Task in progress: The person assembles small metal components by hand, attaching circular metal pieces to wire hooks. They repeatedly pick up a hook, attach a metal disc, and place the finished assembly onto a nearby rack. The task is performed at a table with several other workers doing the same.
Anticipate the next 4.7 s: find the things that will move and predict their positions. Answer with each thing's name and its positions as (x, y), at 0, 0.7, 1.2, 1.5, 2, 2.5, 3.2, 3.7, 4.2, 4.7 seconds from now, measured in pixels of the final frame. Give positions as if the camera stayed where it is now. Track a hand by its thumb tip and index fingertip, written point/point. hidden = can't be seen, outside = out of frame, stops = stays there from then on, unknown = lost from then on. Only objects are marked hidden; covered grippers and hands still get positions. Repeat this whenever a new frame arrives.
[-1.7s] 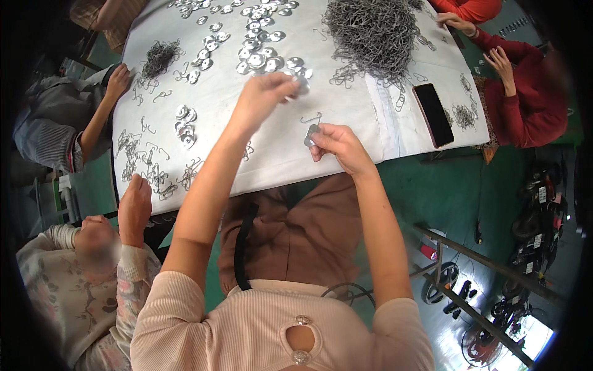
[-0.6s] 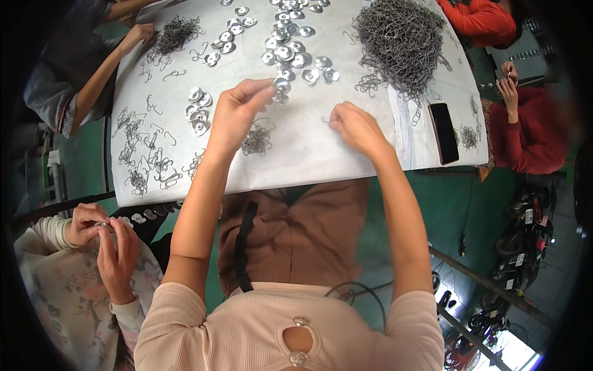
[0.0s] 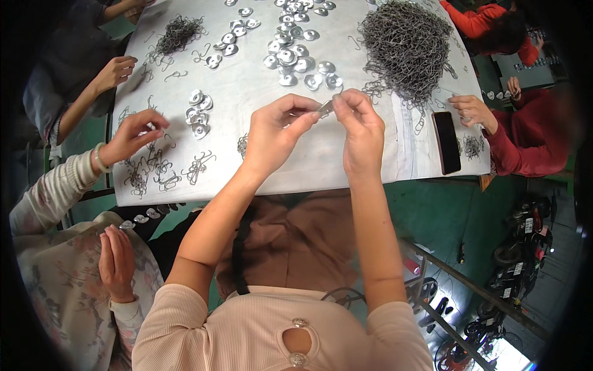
chain of metal discs and hooks: (318, 113) (342, 121) (325, 111) (316, 108) (319, 103) (319, 94) (292, 107) (288, 110) (287, 112) (287, 116)
shiny metal disc: (334, 82) (342, 92) (332, 100) (322, 91) (324, 87) (318, 80) (287, 95) (282, 98) (282, 101) (281, 105)
wire hook: (336, 98) (353, 110) hidden hidden hidden hidden hidden hidden hidden hidden
left hand: (314, 114)/(316, 108) (340, 82)/(336, 84) (330, 88)/(327, 90) (319, 81)/(317, 80) (321, 84)/(322, 76) (309, 73)/(318, 70) (283, 89)/(296, 82) (277, 92)/(291, 86) (274, 95)/(289, 89) (269, 98)/(284, 90)
right hand: (337, 101)/(336, 100) (350, 115)/(353, 114) (358, 109)/(360, 107) (322, 112)/(329, 105) (322, 110)/(328, 108) (381, 99)/(376, 89) (379, 103)/(376, 95) (375, 95)/(372, 84) (392, 96)/(393, 95) (382, 102)/(385, 99)

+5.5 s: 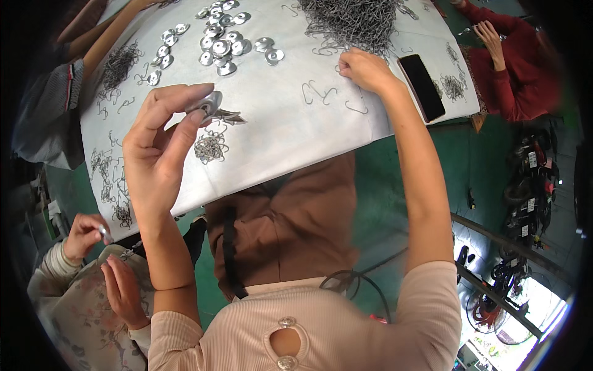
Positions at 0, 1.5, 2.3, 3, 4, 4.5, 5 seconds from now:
chain of metal discs and hooks: (222, 114) (310, 95) (292, 100) (234, 75) (271, 57) (312, 64) (291, 70)
shiny metal disc: (274, 56) (274, 56) (271, 62) (231, 52) hidden hidden hidden
shiny metal disc: (264, 45) (264, 45) (264, 45) (264, 45) (264, 45) (271, 39) (302, 28)
left hand: (197, 117)/(206, 90) (268, 76)/(270, 67) (257, 65)/(258, 61) (217, 64)/(219, 58) (248, 41)/(242, 40) (277, 38)/(265, 36) (292, 34)/(284, 29)
right hand: (345, 73)/(346, 68) (324, 90)/(332, 83) (300, 90)/(309, 87) (296, 104)/(303, 99) (302, 25)/(301, 25) (338, 38)/(336, 30) (307, 54)/(309, 47)

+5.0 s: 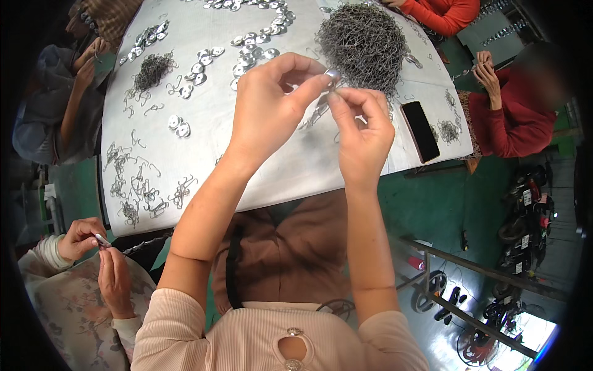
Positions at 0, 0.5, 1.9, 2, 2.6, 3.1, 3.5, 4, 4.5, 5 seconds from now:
chain of metal discs and hooks: (319, 109) (317, 104) (283, 98) (288, 93) (309, 99) (287, 102) (290, 86) (298, 227) (310, 239) (308, 230)
shiny metal disc: (332, 76) (330, 70) (303, 64) hidden hidden hidden hidden hidden hidden hidden
shiny metal disc: hidden hidden hidden hidden (251, 83) (304, 58) (295, 48) (301, 220) (318, 247) (307, 227)
wire hook: hidden hidden hidden hidden hidden hidden hidden hidden (324, 115) (319, 224)
left hand: (324, 80)/(318, 74) (323, 72)/(315, 66) (287, 66)/(286, 60) (275, 62)/(275, 58) (258, 82)/(249, 86) (287, 70)/(284, 64) (262, 65)/(267, 50) (257, 249)/(261, 216) (307, 254)/(307, 245) (296, 236)/(297, 229)
right hand: (333, 98)/(335, 92) (334, 91)/(337, 85) (316, 54)/(314, 52) (322, 57)/(322, 56) (340, 68)/(341, 62) (304, 82)/(307, 76) (383, 106)/(383, 96) (345, 97)/(345, 93) (324, 113)/(323, 114) (322, 232)/(322, 229)

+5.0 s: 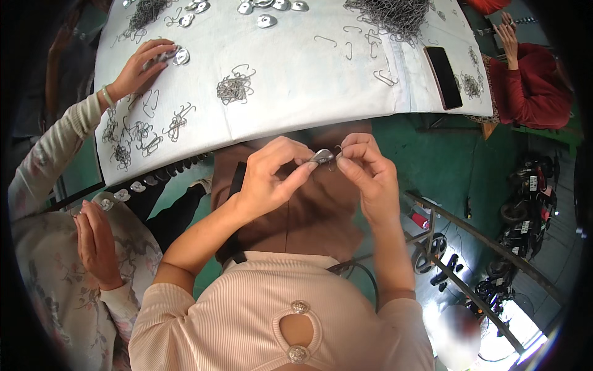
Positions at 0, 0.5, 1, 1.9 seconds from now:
chain of metal discs and hooks: (323, 159) (322, 149) (319, 144) (324, 151)
shiny metal disc: (266, 20) (266, 20) (266, 20) (324, 141)
wire hook: (337, 152) (332, 140) (336, 150) (327, 151)
left hand: (309, 166)/(309, 157) (310, 158)/(311, 148) (272, 42)/(257, 33) (318, 137)/(329, 126)
right hand: (340, 161)/(340, 159) (335, 146)/(334, 144) (331, 156)/(336, 152) (325, 158)/(329, 154)

